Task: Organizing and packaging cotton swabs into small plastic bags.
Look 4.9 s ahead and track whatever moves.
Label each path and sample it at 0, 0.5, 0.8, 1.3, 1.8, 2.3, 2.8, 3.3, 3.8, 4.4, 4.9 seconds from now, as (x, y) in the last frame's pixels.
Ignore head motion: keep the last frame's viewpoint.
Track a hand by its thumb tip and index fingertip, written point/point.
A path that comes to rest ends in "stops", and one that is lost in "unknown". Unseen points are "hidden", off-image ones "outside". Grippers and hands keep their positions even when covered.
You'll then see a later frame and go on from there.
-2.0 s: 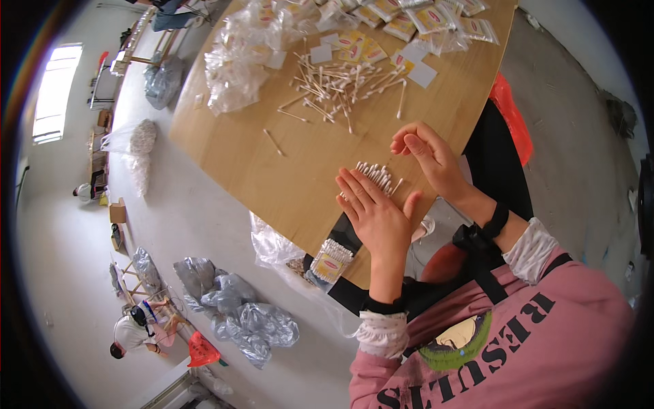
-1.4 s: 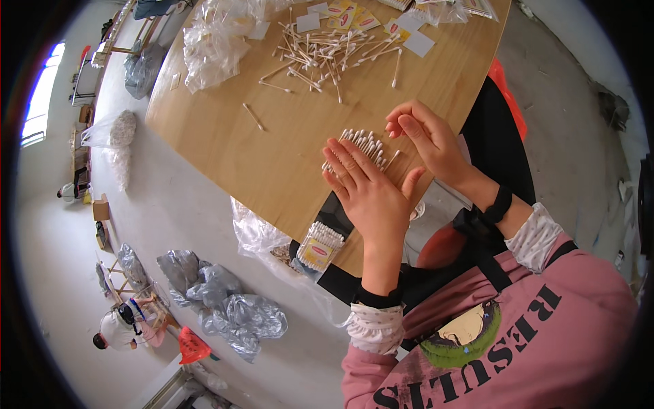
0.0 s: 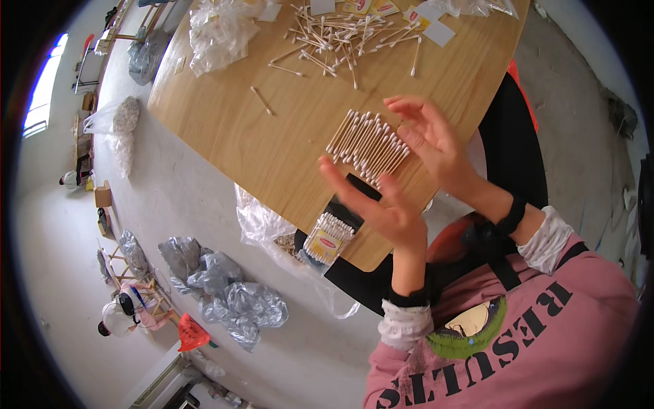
row of cotton swabs: (368, 146) (358, 144) (354, 140) (358, 130) (363, 148) (379, 151) (380, 159) (379, 158) (382, 159) (379, 154) (372, 157)
left hand: (382, 182)/(327, 166) (461, 178)/(404, 154) (456, 183)/(407, 155) (455, 187)/(413, 161) (458, 179)/(386, 153) (416, 176)/(341, 136) (322, 207)/(302, 177) (318, 191)/(302, 157) (336, 217)/(310, 179) (461, 181)/(396, 157) (455, 181)/(409, 160)
right hand: (406, 125)/(388, 111) (381, 155)/(377, 149) (380, 155)/(368, 149) (376, 169)/(368, 160) (504, 74)/(502, 67) (544, 77)/(544, 67) (405, 115)/(380, 96) (383, 111)/(350, 100) (417, 126)/(372, 108) (415, 115)/(393, 96) (373, 156)/(373, 151)

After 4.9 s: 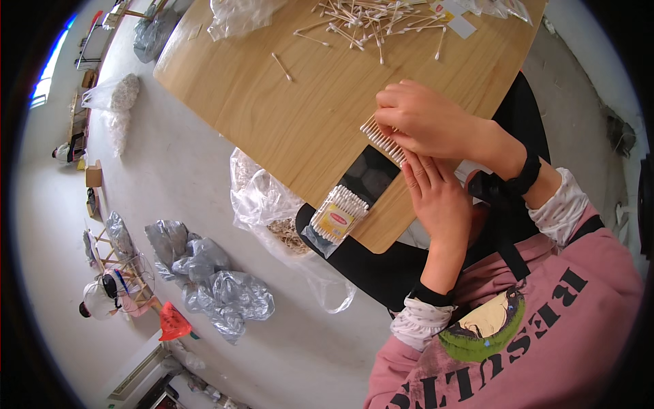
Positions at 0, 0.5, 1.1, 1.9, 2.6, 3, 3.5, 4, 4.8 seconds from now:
row of cotton swabs: (386, 138) (391, 136) (386, 140) (394, 134) (404, 135) (400, 139) (403, 133) (404, 131) (406, 137)
left hand: (465, 169)/(423, 143) (468, 178)/(428, 140) (465, 180)/(426, 143) (466, 168)/(411, 136) (420, 158)/(354, 124) (368, 169)/(328, 152) (450, 159)/(377, 121) (452, 157)/(378, 120) (449, 166)/(381, 123)
right hand: (391, 133)/(392, 128) (393, 128)/(394, 124) (394, 136)/(391, 133) (421, 82)/(416, 76) (543, 99)/(543, 86) (448, 95)/(432, 83) (427, 135)/(429, 130) (432, 127)/(430, 120) (459, 143)/(460, 136)

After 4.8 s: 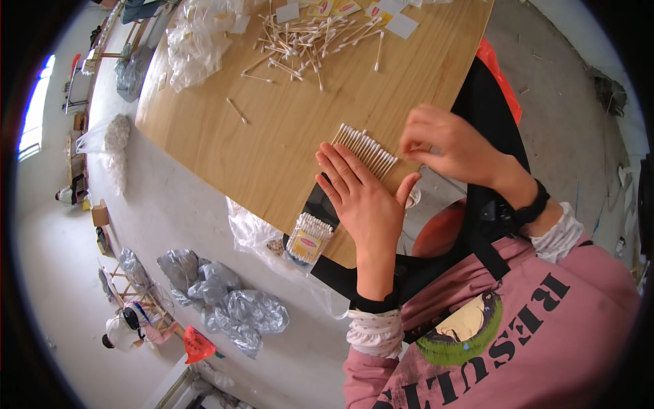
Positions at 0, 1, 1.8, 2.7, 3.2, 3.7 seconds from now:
left hand: (415, 174)/(335, 147) (410, 173)/(331, 149) (301, 209)/(286, 178) (413, 163)/(330, 149) unknown
right hand: (418, 152)/(417, 144) (474, 107)/(474, 101) (359, 115)/(333, 108) (396, 125)/(382, 128) (362, 131)/(357, 128) (352, 130)/(356, 125)

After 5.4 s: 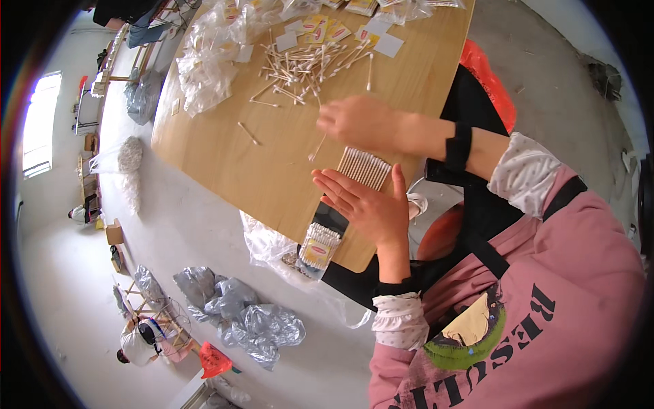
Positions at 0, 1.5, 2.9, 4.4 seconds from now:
single cotton swab: (319, 146) (505, 65) hidden hidden
left hand: (399, 164)/(326, 168) (338, 132)/(334, 131) (320, 208)/(300, 187) unknown
right hand: (350, 125)/(339, 120) (515, 67)/(510, 60) (363, 141)/(334, 130) (398, 153)/(398, 160)

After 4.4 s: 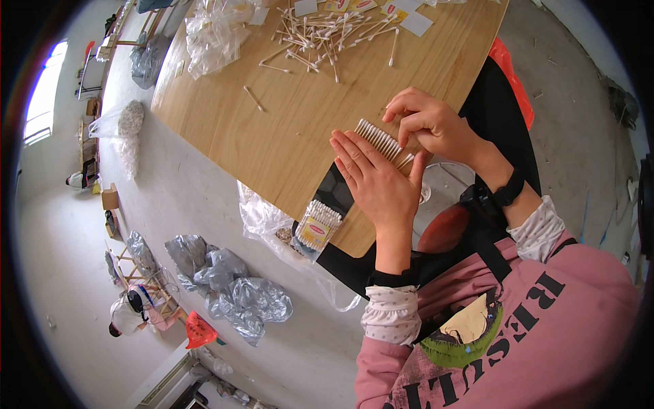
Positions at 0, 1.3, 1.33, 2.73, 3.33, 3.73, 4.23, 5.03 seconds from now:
row of cotton swabs: hidden (383, 146) (383, 146) (390, 153) (393, 154) (377, 165) (351, 174) (345, 185)
small plastic bag of swabs with yellow label: (317, 226) (317, 226) (317, 226) (317, 226) (317, 226) (317, 226) (317, 226) (328, 216)
small bunch of cotton swabs: hidden hidden hidden hidden (354, 127) (344, 107) stops
right hand: (411, 135)/(411, 143) (403, 127)/(400, 132) (403, 127)/(400, 132) (394, 126)/(389, 127) (363, 123)/(364, 119) (371, 126)/(354, 100) (344, 148)/(312, 129) (334, 160)/(302, 149)

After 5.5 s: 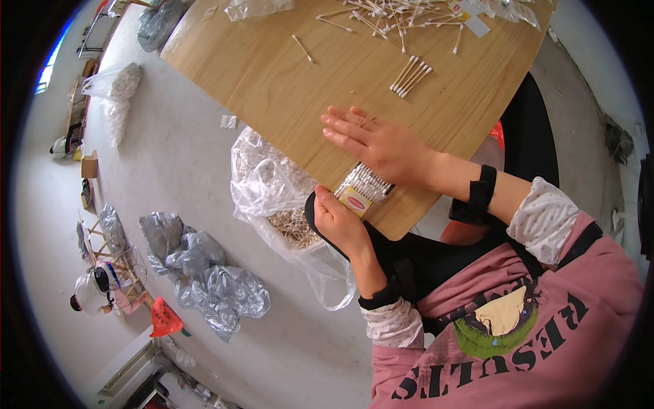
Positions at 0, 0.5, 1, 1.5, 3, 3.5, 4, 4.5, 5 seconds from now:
small plastic bag of swabs with yellow label: (358, 196) (352, 199) (353, 219) (330, 237) (405, 163) (411, 166) (414, 171) (412, 165) (425, 155)
left hand: (316, 188)/(340, 186) (322, 181)/(340, 189) (372, 212)/(341, 181) (325, 223)/(310, 222) (390, 165)/(393, 152) (403, 170)/(399, 156) (411, 172)/(405, 157) (412, 164)/(407, 150) (421, 156)/(412, 147)
right hand: (357, 151)/(326, 131) (328, 178)/(306, 155) (352, 180)/(325, 160) (410, 168)/(384, 155) (416, 154)/(393, 152) (415, 156)/(393, 154) (416, 162)/(396, 156) (415, 155)/(396, 151) (435, 123)/(403, 147)

